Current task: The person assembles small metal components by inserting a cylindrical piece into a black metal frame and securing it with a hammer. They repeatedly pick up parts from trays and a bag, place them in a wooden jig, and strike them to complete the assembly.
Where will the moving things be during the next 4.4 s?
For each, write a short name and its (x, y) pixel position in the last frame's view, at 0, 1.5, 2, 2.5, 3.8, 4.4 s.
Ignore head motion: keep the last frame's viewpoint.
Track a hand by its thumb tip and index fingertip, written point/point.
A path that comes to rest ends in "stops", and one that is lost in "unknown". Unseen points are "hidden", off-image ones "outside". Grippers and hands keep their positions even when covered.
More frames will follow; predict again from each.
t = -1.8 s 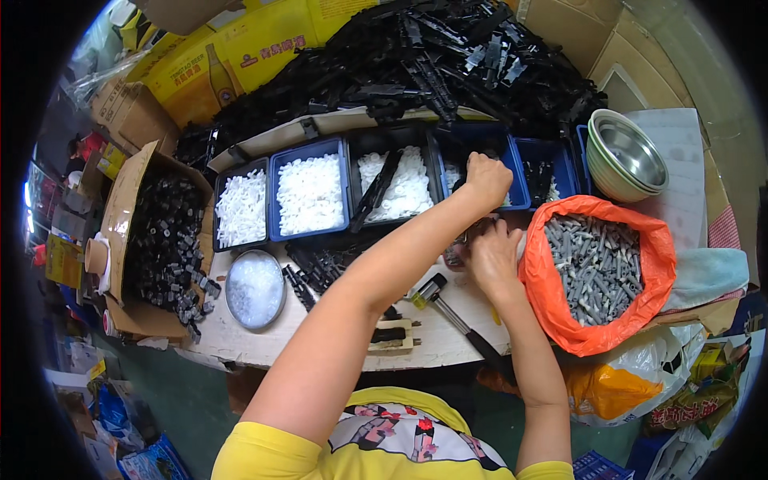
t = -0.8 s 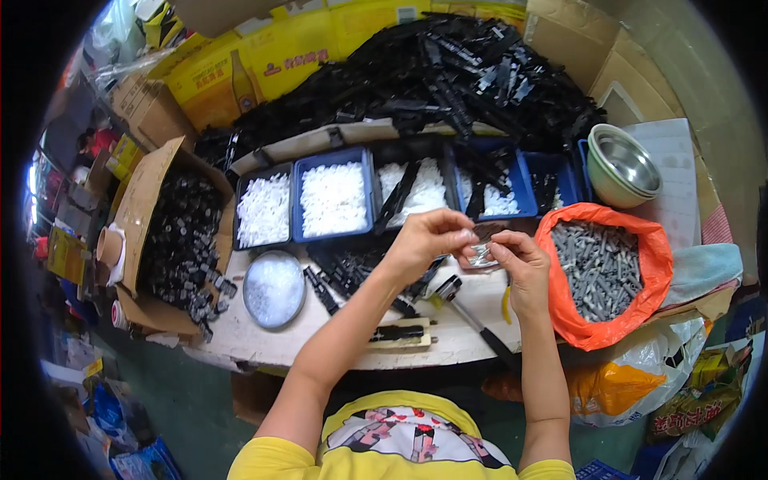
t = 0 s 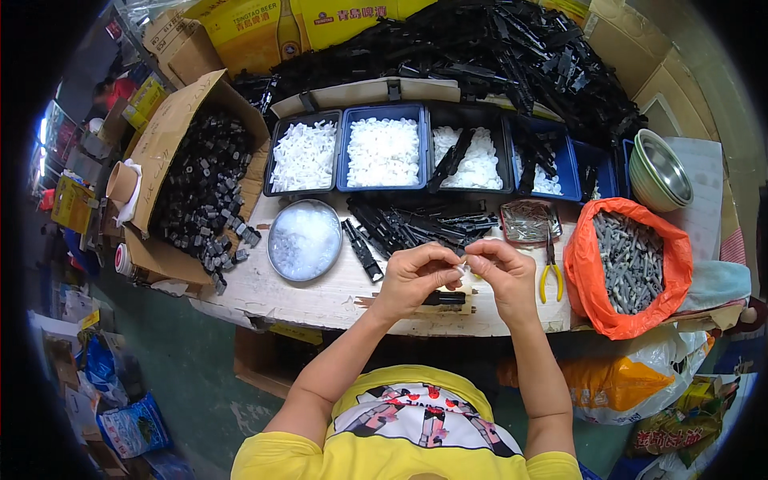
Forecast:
long black frame: (442, 299) (426, 297) (437, 297) (438, 298) (428, 297) (428, 297)
left hand: (453, 277)/(458, 264) (419, 305)/(418, 299) (425, 303)/(423, 295) (431, 309)/(431, 297) (317, 175)/(322, 170) (297, 169)/(296, 161)
right hand: (469, 261)/(467, 251) (438, 303)/(439, 300) (473, 274)/(472, 270) (619, 270)/(630, 254) (616, 252)/(621, 249) (623, 253)/(629, 245)

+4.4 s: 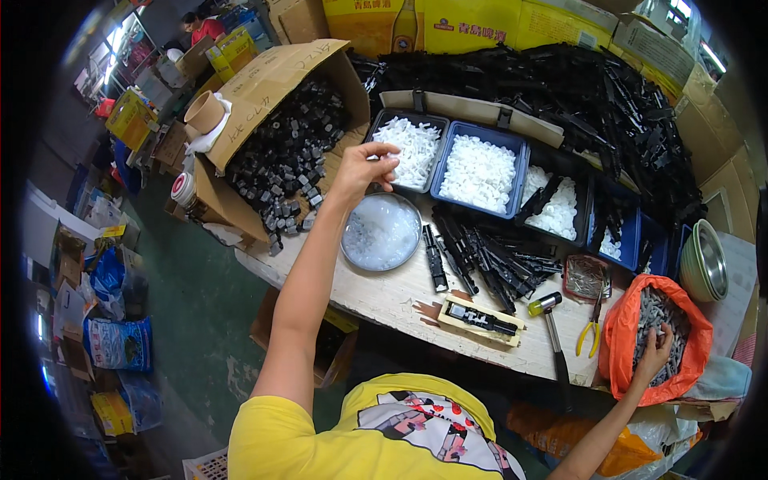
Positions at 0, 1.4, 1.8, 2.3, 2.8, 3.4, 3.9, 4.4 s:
slim grey cylindrical piece: hidden (503, 311) (501, 317) (509, 326) (500, 324) stops
white plastic pin: (394, 156) (482, 300) (487, 310) hidden hidden hidden hidden hidden
left hand: (397, 162)/(397, 154) (473, 303)/(474, 297) (473, 312)/(476, 304) (475, 323)/(483, 307) (477, 328)/(484, 308) (475, 327)/(478, 324) stops
right hand: (654, 331)/(661, 325) (508, 323)/(510, 311) (507, 326)/(508, 317) (516, 337)/(519, 324) (511, 335)/(513, 325) (512, 335)/(511, 324) (519, 342)/(511, 331) (516, 339)/(509, 332)

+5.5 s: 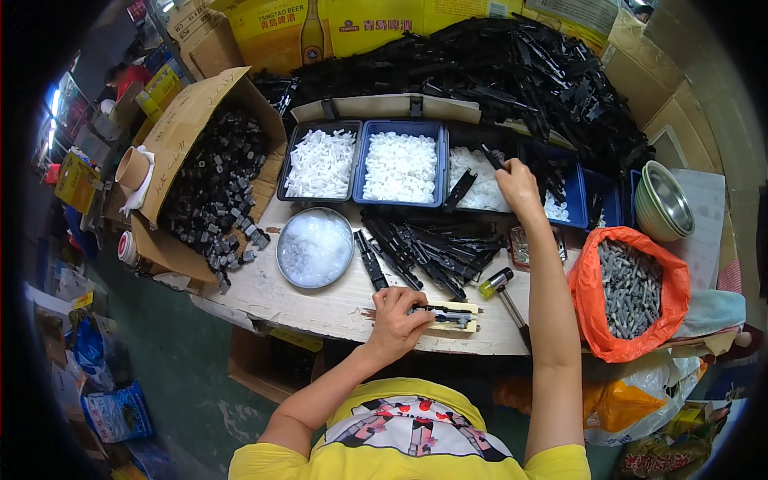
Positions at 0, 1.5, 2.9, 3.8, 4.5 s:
hammer with yellow tip: (511, 308) (511, 308) (511, 308) (487, 342) (458, 311)
long black frame: (442, 316) (446, 316) (442, 315) (443, 312) (422, 308)
black frame cover: hidden (530, 233) (442, 311) (443, 308) (422, 306)
left hand: (427, 323)/(431, 318) (431, 322)/(434, 308) (408, 324)/(437, 314) (409, 322)/(441, 316) (405, 317)/(403, 275)
right hand: (495, 172)/(506, 167) (516, 241)/(528, 212) (515, 303)/(517, 286) (474, 342)/(479, 332) (441, 300)/(448, 299)

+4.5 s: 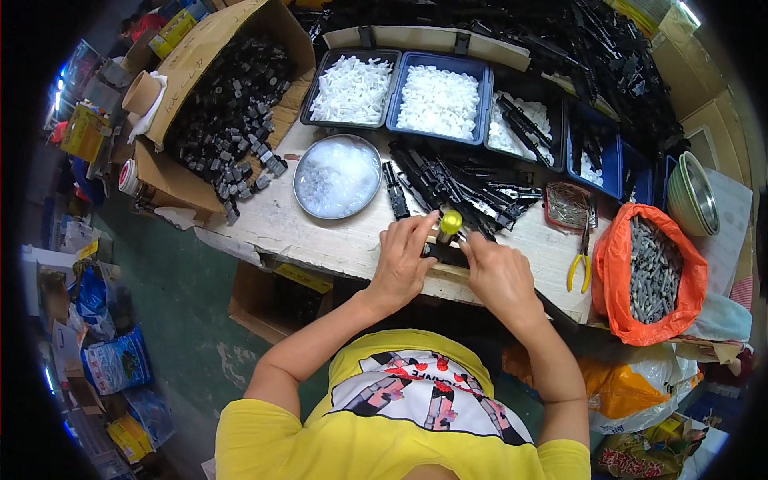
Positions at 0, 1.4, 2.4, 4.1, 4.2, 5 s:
hammer with yellow tip: (490, 262) (548, 273) stops
yellow-handled pliers: (582, 258) (527, 274) (442, 299) (579, 266) stops
long black frame: (449, 254) (436, 265) (376, 307) (381, 212) (386, 210) (395, 198)
black frame cover: (449, 252) (433, 265) (381, 306) (394, 210) (396, 210) hidden
grey and black block: hidden hidden hidden (286, 230) (288, 228) (269, 219)
left hand: (427, 262)/(433, 215) (446, 251)/(453, 233) (400, 275)/(415, 281) (296, 236)/(284, 228) (298, 232)/(280, 215) (282, 215)/(258, 206)
right hand: (471, 248)/(478, 248) (511, 284)/(519, 280) (446, 316)/(457, 305) (408, 222)/(400, 219) (410, 223)/(402, 219) (527, 147)/(525, 139)

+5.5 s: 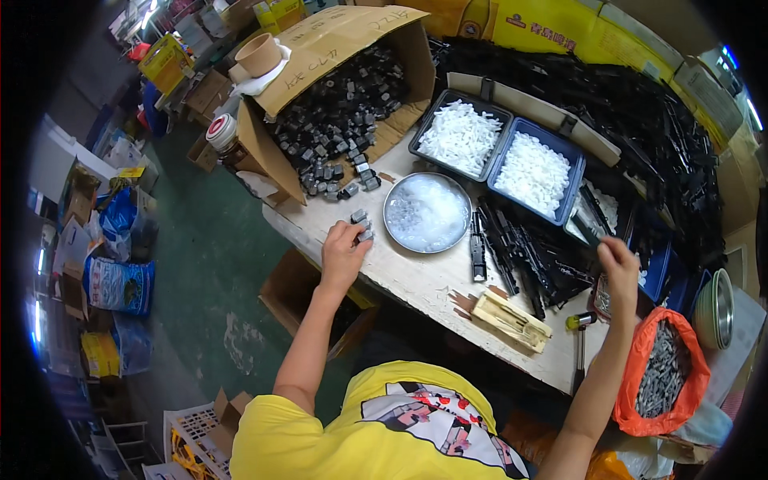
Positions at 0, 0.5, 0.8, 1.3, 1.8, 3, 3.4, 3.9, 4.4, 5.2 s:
long black frame: (589, 228) (503, 314) (501, 313) (504, 313) (513, 322) stops
grey and black block: (365, 235) (364, 242) (447, 285) (494, 305) stops
left hand: (368, 244)/(363, 232) (365, 249)/(364, 236) (438, 296)/(443, 279) (487, 313)/(493, 302) (491, 299)/(490, 292) (541, 190)/(542, 189) (544, 177)/(541, 177) (543, 220)/(537, 222) (516, 310)/(527, 303) (505, 308)/(515, 296)
right hand: (598, 250)/(598, 245) (519, 334)/(514, 322) (517, 336)/(510, 323) (514, 334)/(508, 325) (532, 319)/(533, 312) (602, 302)/(604, 295) (599, 293)/(601, 289) (600, 280)/(601, 277) (543, 304)/(542, 301) (518, 314)/(523, 310)

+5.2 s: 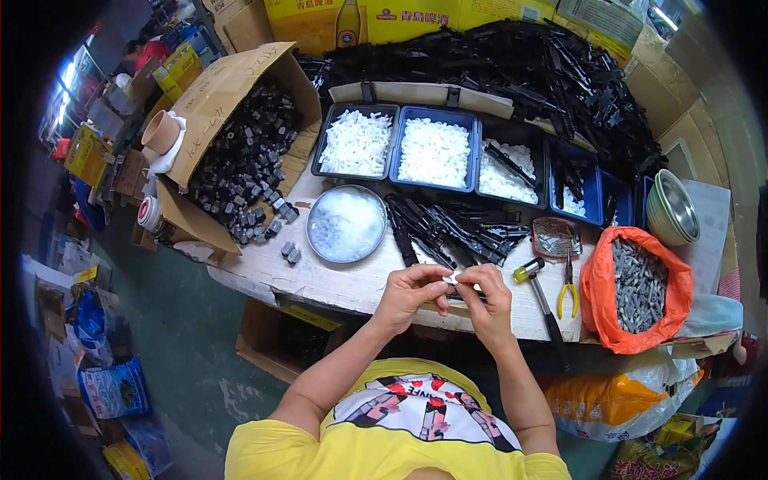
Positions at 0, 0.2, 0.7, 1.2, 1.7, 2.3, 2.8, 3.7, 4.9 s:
long black frame: (454, 294) (452, 293) (447, 292) (472, 292) stops
small white plastic piece: hidden hidden hidden hidden hidden (506, 176) (485, 276) (471, 275) hidden
left hand: (443, 285)/(449, 271) (444, 285)/(450, 274) (435, 292)/(443, 275) (458, 270)/(453, 262) (498, 182)/(497, 182) (504, 178)/(506, 178) (480, 282)/(487, 270) (464, 279)/(470, 272) (464, 293)/(466, 281)
right hand: (457, 287)/(460, 282) (451, 285)/(455, 281) (453, 290)/(451, 287) (535, 252)/(536, 247) (544, 241)/(545, 234) (556, 230)/(552, 225) (500, 262)/(495, 259) (479, 285)/(481, 278) (516, 274)/(517, 267)

